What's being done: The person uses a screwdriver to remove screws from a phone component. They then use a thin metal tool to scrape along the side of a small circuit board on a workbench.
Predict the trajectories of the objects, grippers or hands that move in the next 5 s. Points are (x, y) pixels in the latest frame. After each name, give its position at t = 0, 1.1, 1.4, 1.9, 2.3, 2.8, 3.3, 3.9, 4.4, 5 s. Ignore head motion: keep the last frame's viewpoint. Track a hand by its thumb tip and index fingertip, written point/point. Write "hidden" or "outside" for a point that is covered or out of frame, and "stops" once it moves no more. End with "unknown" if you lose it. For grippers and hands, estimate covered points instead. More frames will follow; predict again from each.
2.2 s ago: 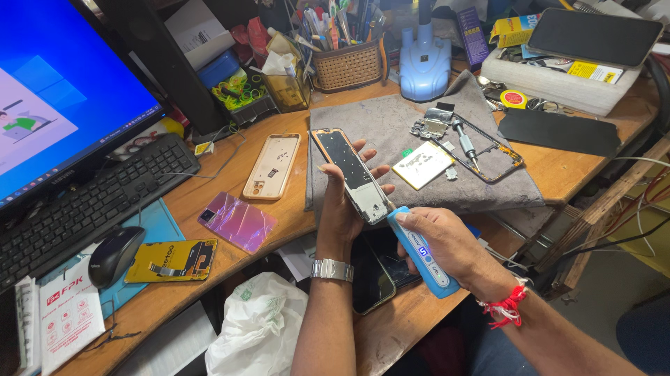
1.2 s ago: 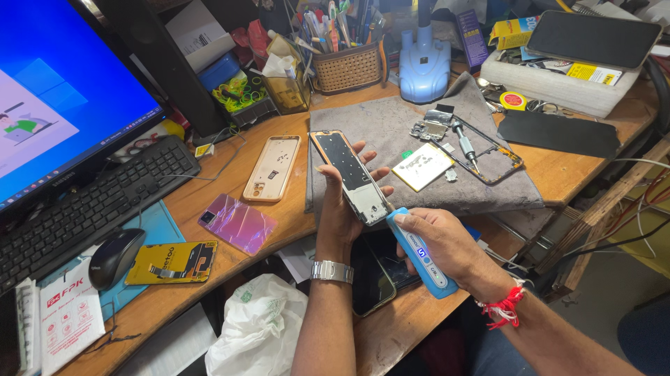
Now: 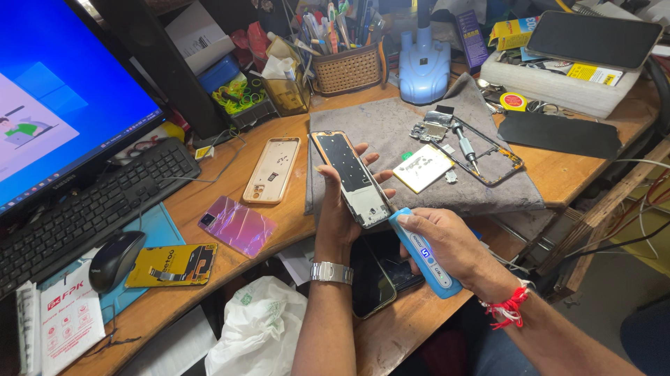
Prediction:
phone chassis with black and silver plate: (351, 179) (362, 175) (367, 180) (364, 196) (364, 196) (364, 196) (364, 196) (364, 196) (362, 195) (433, 298)
blue electric rotary screwdriver tool: (425, 253) (467, 293) (476, 300) (482, 336) (484, 371) outside (461, 222) (402, 164) (400, 164) (432, 203)
left hand: (320, 170)/(362, 148) (335, 151)/(374, 162) (368, 163)/(351, 189) (411, 233)/(428, 224) (428, 266)/(442, 253) (333, 230)/(347, 230) (338, 221)/(347, 213) (372, 266)/(369, 272) (388, 260)/(367, 262) (370, 222)/(430, 244)
right hand: (405, 215)/(401, 237) (457, 252)/(435, 263) (467, 257)/(442, 268) (493, 286)/(438, 299) (483, 324)/(452, 355) (463, 353)/outside (431, 207)/(435, 201) (382, 181)/(390, 153) (375, 184)/(384, 162) (440, 251)/(399, 224)

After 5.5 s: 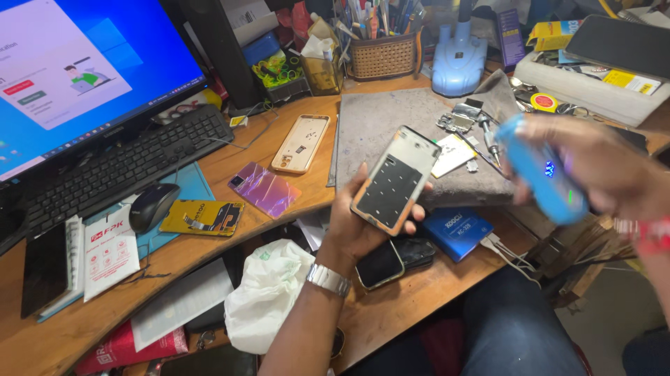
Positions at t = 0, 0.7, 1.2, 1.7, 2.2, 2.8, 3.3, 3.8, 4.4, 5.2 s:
phone chassis with black and silver plate: (396, 181) (377, 115) (372, 124) stops
blue electric rotary screwdriver tool: (541, 172) (445, 223) (432, 227) (430, 228) (428, 229) (428, 228) (427, 230) (427, 230) (427, 233) (425, 240)
left hand: (361, 162)/(416, 163) (344, 111)/(389, 116) (341, 118)/(383, 122) (341, 120)/(385, 125) (341, 121)/(388, 125) (341, 121)/(388, 124) (341, 121)/(389, 125) (342, 121)/(390, 125) (342, 120)/(391, 124) (339, 122)/(385, 122)
right hand: (522, 126)/(500, 148) (418, 207)/(421, 221) (407, 211)/(415, 227) (402, 212)/(413, 228) (400, 213)/(412, 229) (400, 209)/(413, 227) (398, 214)/(408, 229) (397, 214)/(408, 229) (401, 214)/(408, 229) (398, 217)/(401, 233)

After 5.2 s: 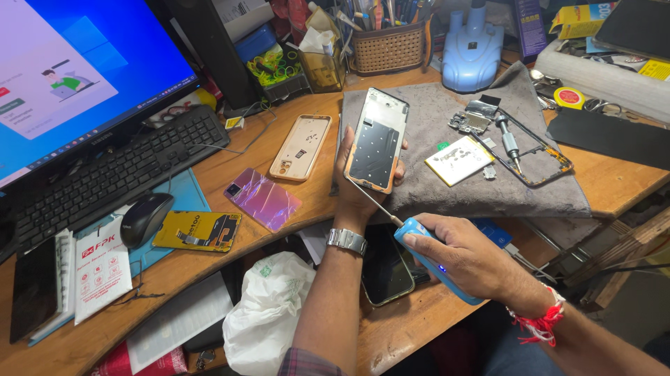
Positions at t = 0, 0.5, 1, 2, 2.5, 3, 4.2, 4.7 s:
phone chassis with black and silver plate: (377, 141) (376, 138) (375, 139) (371, 141) (367, 148) (371, 148) (366, 147) (381, 156)
blue electric rotary screwdriver tool: (438, 262) (437, 263) (435, 268) (450, 277) (465, 281) (463, 277) (456, 277) (493, 226)
left hand: (341, 128)/(392, 128) (337, 129)/(391, 126) (336, 130)/(389, 126) (339, 137)/(379, 119) (305, 143)/(373, 122) (303, 146)/(377, 120) (299, 149)/(376, 121) (332, 131)/(391, 124)
right hand: (408, 237)/(411, 252) (408, 236)/(410, 254) (405, 239)/(406, 257) (428, 241)/(419, 256) (435, 249)/(439, 272) (429, 251)/(436, 269) (424, 248)/(431, 269) (464, 197)/(462, 212)

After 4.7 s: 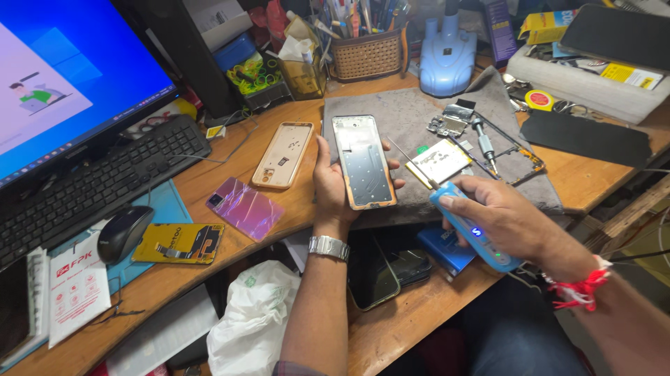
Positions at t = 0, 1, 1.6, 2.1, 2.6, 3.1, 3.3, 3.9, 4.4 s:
phone chassis with black and silver plate: (364, 162) (371, 161) (368, 168) (376, 166) (379, 158) (375, 171) (369, 163) (375, 156) (377, 162)
blue electric rotary screwdriver tool: (473, 227) (532, 138) (529, 129) (526, 119) stops
thin metal scraping tool: hidden hidden (330, 21) (561, 75) (567, 150) (453, 162) (482, 145) (489, 167) (473, 162)
white phone battery with yellow edge: (440, 164) (440, 164) (440, 164) (440, 164) (440, 164) (428, 151) (432, 141) stops
left hand: (315, 138)/(373, 130) (364, 132)/(384, 144) (368, 144)/(368, 150) (391, 144)/(389, 147) (392, 187)/(373, 141) (361, 187)/(381, 158) (367, 185)/(392, 154) (380, 160)/(367, 172) (396, 181)/(354, 145)
right hand: (445, 199)/(445, 213) (489, 98)/(505, 76) (345, 13)/(344, 9) (589, 58)/(578, 67) (546, 143)/(534, 139) (429, 176)/(433, 137) (474, 141)/(467, 131) (464, 168)/(463, 164) (441, 162)/(445, 162)

